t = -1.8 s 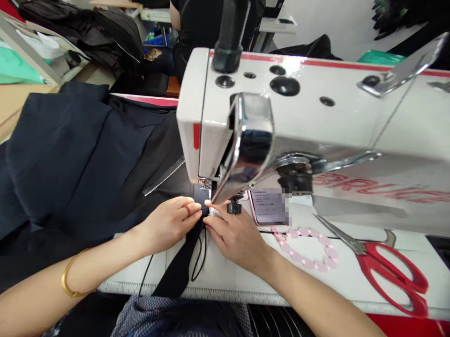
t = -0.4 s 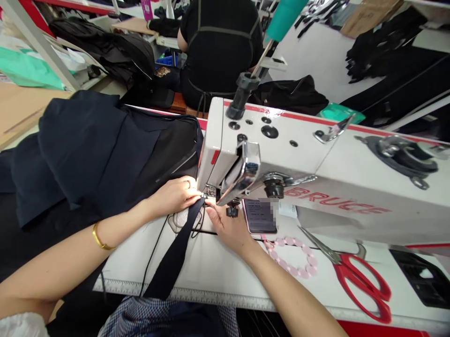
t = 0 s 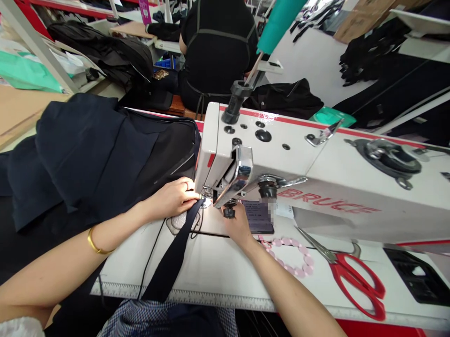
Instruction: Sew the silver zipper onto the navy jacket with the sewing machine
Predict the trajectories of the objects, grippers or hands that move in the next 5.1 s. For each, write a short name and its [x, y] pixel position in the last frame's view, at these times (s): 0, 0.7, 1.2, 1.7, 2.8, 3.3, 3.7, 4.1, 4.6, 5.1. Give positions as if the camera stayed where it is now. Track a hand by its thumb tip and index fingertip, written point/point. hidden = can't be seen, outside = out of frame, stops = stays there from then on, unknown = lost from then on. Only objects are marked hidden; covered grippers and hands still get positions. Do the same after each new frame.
navy jacket with silver zipper: [95, 164] [85, 184] [59, 198] [49, 202] [76, 177] [43, 197] [44, 198] [15, 190] [33, 195] [58, 191]
left hand: [196, 200]/[197, 201] [192, 226]/[190, 219] [142, 286]/[157, 278] [160, 263]/[166, 243] [6, 194]/[8, 177] [178, 241]/[172, 222] [130, 265]/[131, 266] [39, 268]/[55, 254] [84, 291]/[101, 270] [116, 275]/[128, 258]
right hand: [221, 201]/[215, 212] [206, 215]/[199, 212] [169, 266]/[162, 245] [173, 263]/[164, 246] [243, 227]/[241, 214] [230, 238]/[227, 224] [157, 231]/[148, 230] [142, 207]/[144, 207] [117, 281]/[108, 266] [221, 212]/[218, 204]

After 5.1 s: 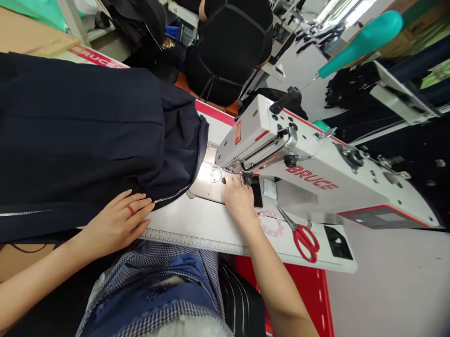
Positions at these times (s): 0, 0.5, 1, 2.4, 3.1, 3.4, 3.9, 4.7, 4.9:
navy jacket with silver zipper: [98, 140] [82, 139] [81, 140] [70, 136] stops
white tailor's chalk: hidden [229, 185] [222, 183] [150, 206] [149, 209] [149, 209] [226, 192] [150, 208] [149, 209]
left hand: [145, 221]/[157, 209] [140, 228]/[149, 211] [139, 227]/[148, 212] [139, 224]/[142, 214] [139, 223]/[143, 213] [139, 224]/[143, 214] [138, 223]/[138, 217] [137, 222]/[142, 215] [138, 222]/[142, 216]
right hand: [229, 186]/[226, 180] [232, 192]/[230, 181] [217, 186]/[225, 184] [149, 210]/[149, 195] [150, 209]/[147, 198] [149, 212]/[146, 200] [227, 193]/[230, 184] [148, 208]/[149, 197] [147, 210]/[147, 200]

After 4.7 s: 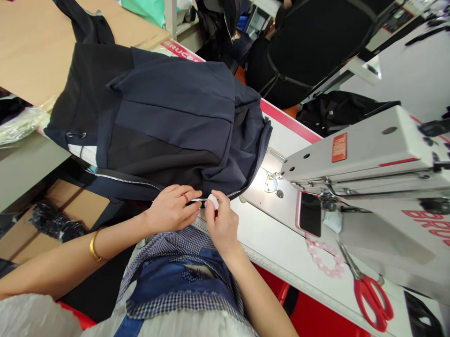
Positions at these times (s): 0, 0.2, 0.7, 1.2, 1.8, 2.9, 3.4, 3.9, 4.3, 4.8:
navy jacket with silver zipper: [162, 124] [163, 122] [158, 121] [156, 115] [186, 125] [181, 119] [177, 121] [185, 120] stops
white tailor's chalk: [212, 201] [211, 202] [288, 209] hidden hidden [291, 206] [290, 212] [245, 206] stops
left hand: [196, 210]/[200, 205] [196, 210]/[200, 205] [199, 207]/[203, 194] [113, 180]/[133, 181] [174, 97]/[183, 82] [205, 221]/[220, 210] [216, 224]/[229, 206] stops
right hand: [211, 201]/[212, 191] [209, 203]/[209, 193] [292, 206]/[294, 201] [235, 161]/[234, 157] [244, 201]/[235, 198] [293, 211]/[293, 204] [286, 210]/[289, 217] [245, 211]/[251, 199] [243, 211]/[244, 198] [243, 210]/[242, 198]

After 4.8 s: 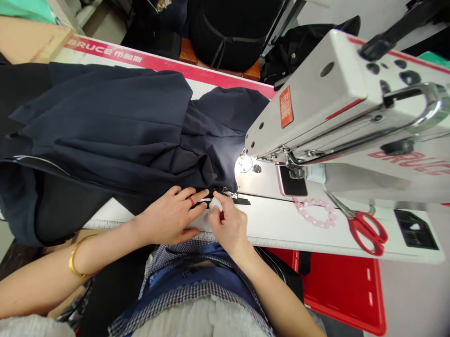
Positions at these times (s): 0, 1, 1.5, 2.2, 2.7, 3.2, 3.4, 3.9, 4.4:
navy jacket with silver zipper: [112, 139] [109, 143] [113, 148] [109, 146] [103, 146] [107, 155] [116, 154] [166, 148] [156, 154]
white tailor's chalk: [216, 204] [330, 218] [219, 206] [215, 208] [228, 212] [352, 218] [359, 222] [364, 219] [341, 208]
left hand: [199, 230]/[204, 206] [197, 225]/[200, 210] [198, 226]/[206, 209] [199, 224]/[207, 209] [199, 225]/[208, 209] [195, 214]/[188, 218] [206, 207]/[204, 206] [231, 208]/[227, 194] [230, 207]/[229, 196]
right hand: [218, 207]/[214, 193] [332, 220]/[342, 209] [221, 210]/[216, 195] [217, 210]/[212, 196] [232, 215]/[227, 202] [356, 223]/[370, 214] [359, 225]/[374, 215] [376, 225]/[375, 212] [358, 213]/[346, 200]

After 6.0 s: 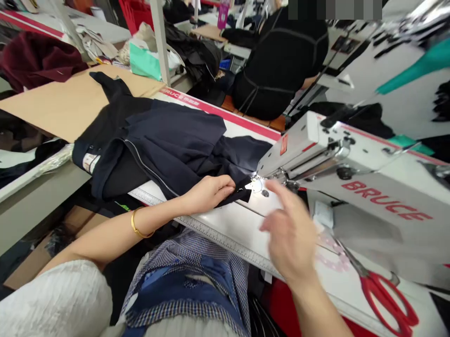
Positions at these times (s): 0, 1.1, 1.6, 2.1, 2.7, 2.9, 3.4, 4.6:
navy jacket with silver zipper: [162, 150] [113, 157] [132, 149] [142, 156] [158, 163] [162, 161] [160, 163] [158, 163]
left hand: [231, 189]/[230, 195] [114, 234]/[99, 243] [94, 217]/[104, 213] [123, 223]/[125, 223] [156, 230]/[169, 217] [166, 225]/[178, 214] [161, 206]/[164, 215] [135, 206]/[146, 212]

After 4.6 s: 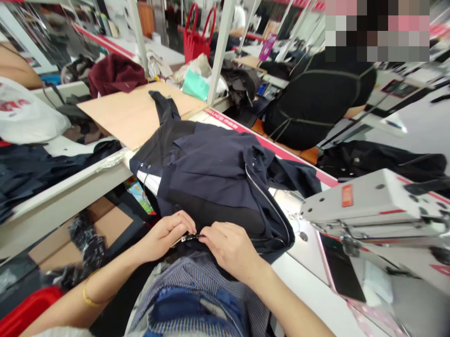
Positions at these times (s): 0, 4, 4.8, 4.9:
navy jacket with silver zipper: [211, 187] [227, 204] [205, 197] [204, 193]
left hand: [187, 228]/[191, 234] [218, 193]/[221, 164] [187, 181]/[186, 158] [184, 168]/[185, 155]
right hand: [204, 237]/[205, 238] [281, 231]/[270, 229] [237, 164]/[238, 167] [244, 155]/[239, 159]

